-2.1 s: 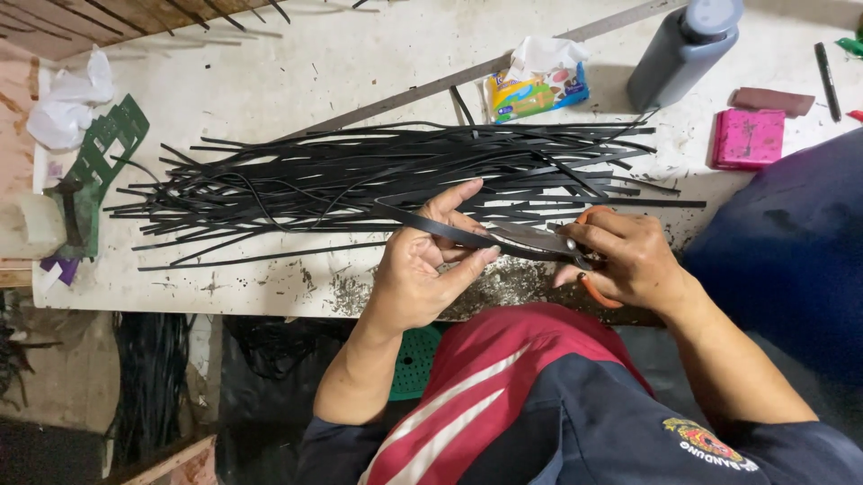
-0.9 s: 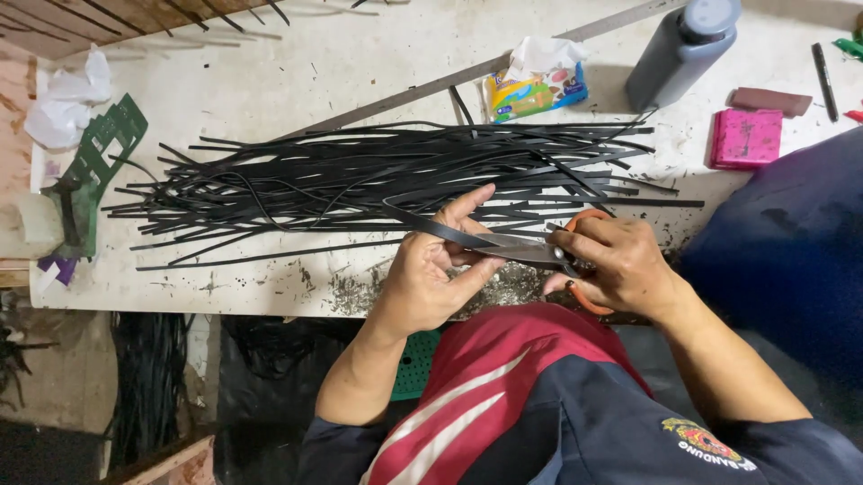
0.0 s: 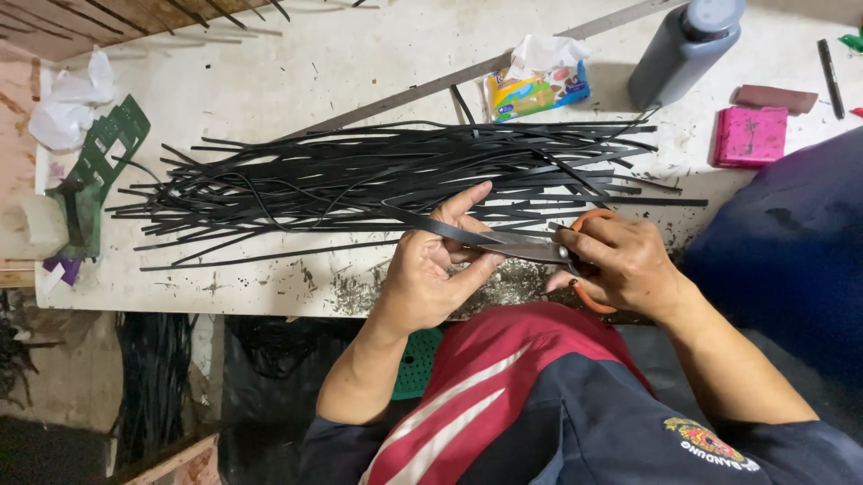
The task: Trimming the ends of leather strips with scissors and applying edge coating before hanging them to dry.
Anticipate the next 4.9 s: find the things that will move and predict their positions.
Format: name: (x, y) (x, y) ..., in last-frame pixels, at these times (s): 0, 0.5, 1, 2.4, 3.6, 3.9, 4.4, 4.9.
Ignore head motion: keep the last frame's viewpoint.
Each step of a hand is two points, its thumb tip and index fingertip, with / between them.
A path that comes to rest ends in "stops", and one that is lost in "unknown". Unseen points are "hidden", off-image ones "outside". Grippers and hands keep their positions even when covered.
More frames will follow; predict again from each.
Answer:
orange-handled scissors: (561, 252) (563, 251) (557, 253) (559, 248) (572, 244) (569, 244) (566, 245) (544, 245)
black leather strip: (442, 230) (441, 231) (441, 233) (445, 229) (424, 223) (425, 222) (425, 220) (434, 213)
left hand: (497, 260)/(487, 189) (497, 262)/(485, 191) (497, 265)/(485, 191) (508, 263)/(504, 203) (467, 239)/(467, 214) (470, 241)/(468, 211) (473, 241)/(470, 209) (508, 252)/(509, 230)
right hand: (540, 281)/(550, 240) (541, 286)/(551, 238) (539, 286)/(548, 239) (540, 278)/(543, 233) (553, 268)/(562, 225) (548, 265)/(558, 227) (545, 265)/(559, 228) (537, 272)/(536, 232)

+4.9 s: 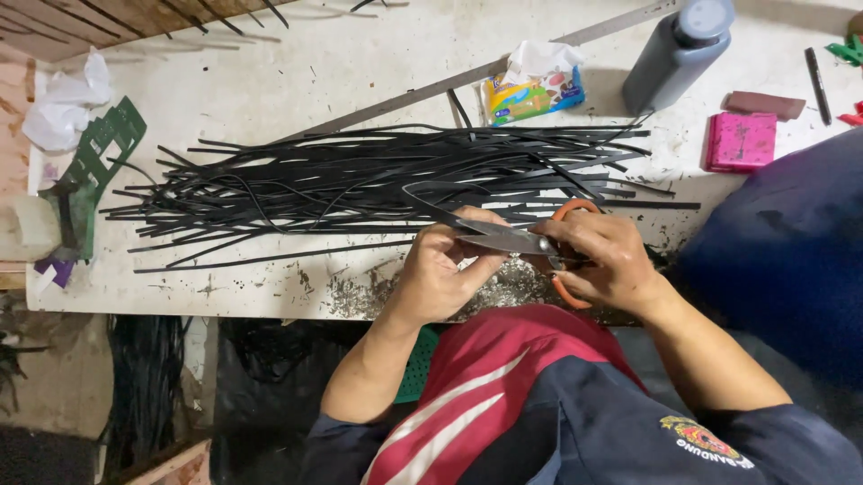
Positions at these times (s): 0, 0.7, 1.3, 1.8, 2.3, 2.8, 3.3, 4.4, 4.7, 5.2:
orange-handled scissors: (542, 245) (610, 247) (612, 234) (569, 250) (596, 251) (596, 242) (582, 182) (665, 171) stops
black leather strip: (434, 213) (449, 208) (458, 197) (513, 236) (471, 209) (484, 203) (513, 237) (568, 236) (690, 253) outside
left hand: (507, 252)/(508, 230) (433, 216)/(432, 199) (458, 218)/(456, 199) (487, 225)/(489, 211) (436, 202)/(440, 190) (424, 185)/(424, 167) (443, 184)/(437, 154) (545, 206)/(537, 174) (649, 193)/(636, 154) outside
right hand: (535, 272)/(535, 232) (612, 267)/(608, 235) (600, 261)/(605, 236) (544, 265)/(546, 243) (578, 268)/(573, 244) (584, 258)/(581, 241) (562, 198)/(583, 180) (615, 238)/(561, 218) (726, 317)/(709, 290) outside

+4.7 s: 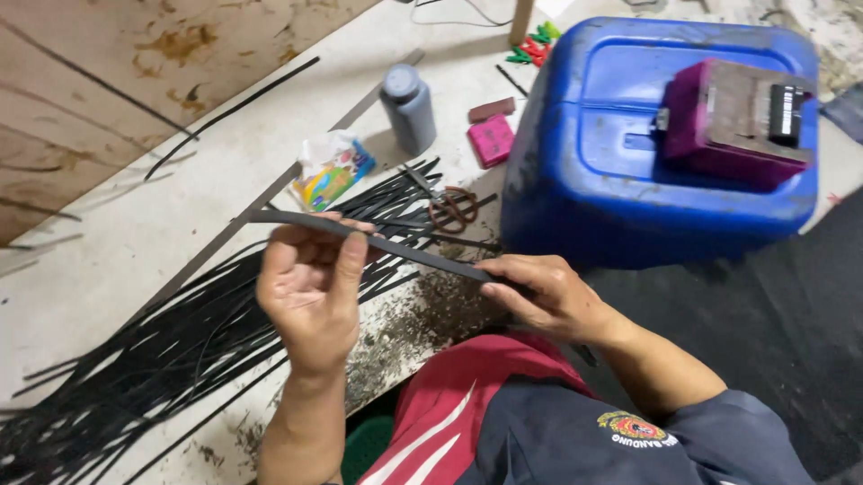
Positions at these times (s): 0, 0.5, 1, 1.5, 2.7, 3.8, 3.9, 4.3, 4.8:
black leather strip: (425, 259) (505, 202) (554, 191) (558, 170) (613, 133) (750, 106) stops
left hand: (358, 237)/(334, 217) (260, 115)/(241, 114) (305, 122)/(289, 112) (335, 102)/(319, 93) (420, 95)/(423, 84) (719, 103)/(712, 104) (747, 118)/(745, 108) (732, 107)/(741, 97) (727, 111)/(737, 104)
right hand: (486, 286)/(468, 273) (711, 287)/(705, 254) (783, 274)/(786, 242) (778, 255)/(784, 218) (861, 197)/outside (827, 104)/(813, 98) (799, 106)/(794, 105) (797, 109)/(776, 97) (785, 104)/(790, 101)

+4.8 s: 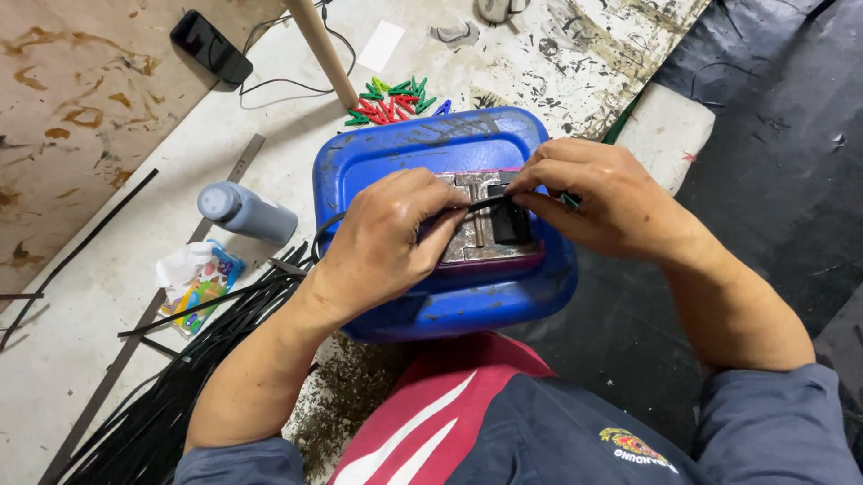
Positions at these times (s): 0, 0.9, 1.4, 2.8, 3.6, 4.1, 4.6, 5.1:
black leather strip: (485, 202) (493, 201) (508, 200) (501, 202) (529, 204) (515, 207) (530, 205) (514, 209)
left hand: (461, 215)/(468, 207) (466, 215)/(474, 215) (483, 213)/(477, 219) (490, 214)/(492, 217) (488, 214)/(494, 217) (487, 218)/(498, 220) stops
right hand: (512, 193)/(513, 192) (522, 195)/(524, 196) (536, 198)/(523, 180) (514, 196)/(512, 197) (573, 191)/(579, 187) (532, 197)/(534, 200) (574, 191)/(582, 188) (527, 205)/(532, 200)

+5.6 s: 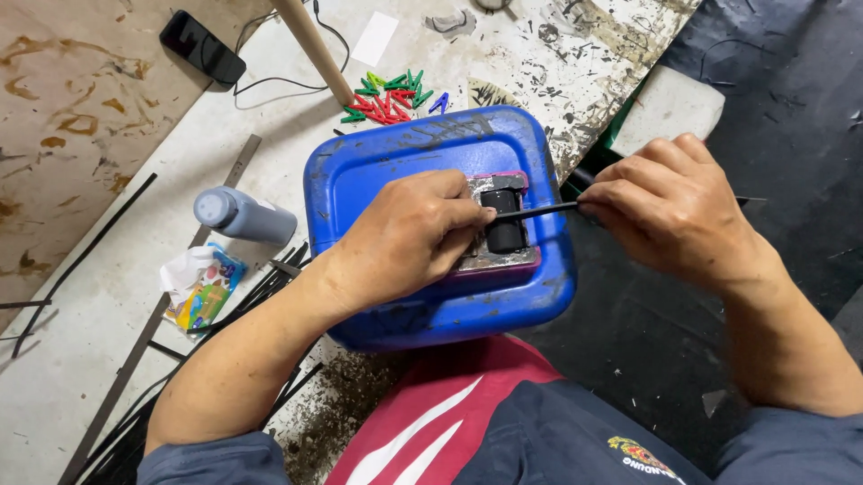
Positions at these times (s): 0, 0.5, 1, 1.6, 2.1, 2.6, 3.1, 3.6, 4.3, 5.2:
black leather strip: (531, 212) (504, 216) (531, 214) (507, 218) (527, 216) (503, 219) (527, 219) (506, 219) stops
right hand: (582, 197)/(591, 196) (515, 213)/(523, 209) (577, 205)/(586, 202) (523, 214)/(528, 208) (571, 205)/(578, 200) (513, 216)/(522, 211) (566, 212)/(573, 209) (517, 217)/(527, 207) (526, 219)/(527, 213) (519, 221)/(521, 211)

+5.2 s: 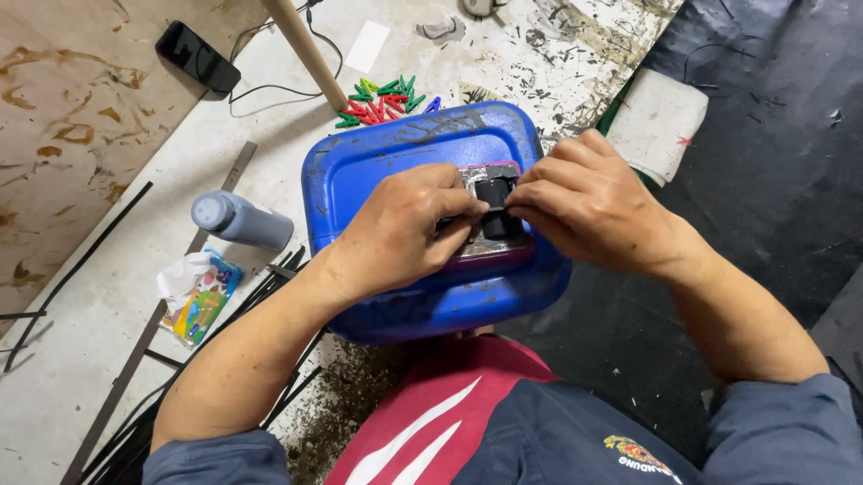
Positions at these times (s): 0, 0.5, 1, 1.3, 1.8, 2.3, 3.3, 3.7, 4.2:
black leather strip: (496, 209) (515, 210) (492, 209) (503, 210) (496, 209) (516, 210) (520, 211) (495, 208) (518, 209)
right hand: (512, 208)/(513, 199) (544, 205)/(552, 199) (500, 202)/(506, 201) (520, 203)/(530, 198) (508, 205)/(513, 200) (544, 202)/(553, 198) (552, 206)/(560, 201) (502, 204)/(512, 197) (548, 202)/(554, 197)

